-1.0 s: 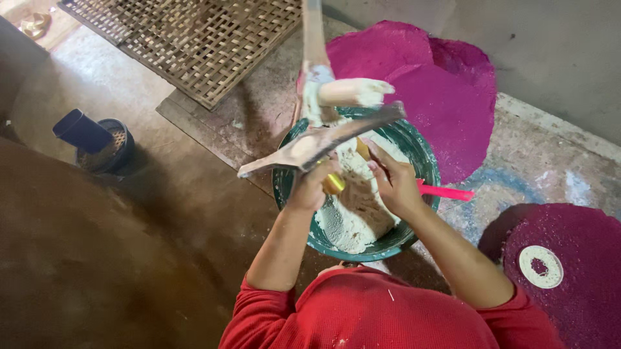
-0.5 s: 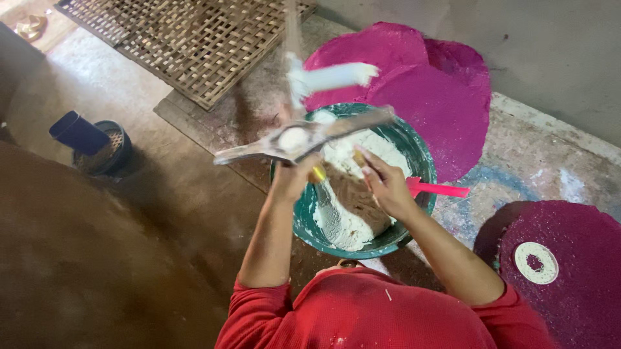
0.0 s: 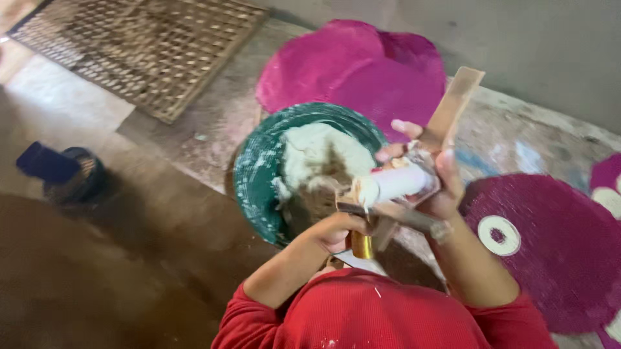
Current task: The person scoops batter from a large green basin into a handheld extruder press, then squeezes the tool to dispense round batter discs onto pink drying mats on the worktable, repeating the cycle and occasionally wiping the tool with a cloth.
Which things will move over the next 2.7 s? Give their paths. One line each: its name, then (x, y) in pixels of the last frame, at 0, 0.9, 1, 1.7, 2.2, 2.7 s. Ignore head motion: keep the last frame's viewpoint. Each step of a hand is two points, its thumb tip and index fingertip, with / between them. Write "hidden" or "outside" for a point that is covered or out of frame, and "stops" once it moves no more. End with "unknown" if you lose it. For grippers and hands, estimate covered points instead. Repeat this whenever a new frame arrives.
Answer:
wooden extruder press with brass barrel: (393, 194) (562, 304) (586, 308) (586, 262) (560, 242) (551, 250)
red plastic spatula: (390, 182) (381, 194) stops
left hand: (367, 232)/(384, 208) (536, 321)/(549, 286) (562, 323)/(577, 288) (542, 175)/(577, 174) (515, 167)/(528, 173) (500, 208)/(507, 211)
right hand: (454, 160)/(434, 116) outside outside outside/(595, 323) (595, 272)/(582, 314) (602, 289)/(565, 301)

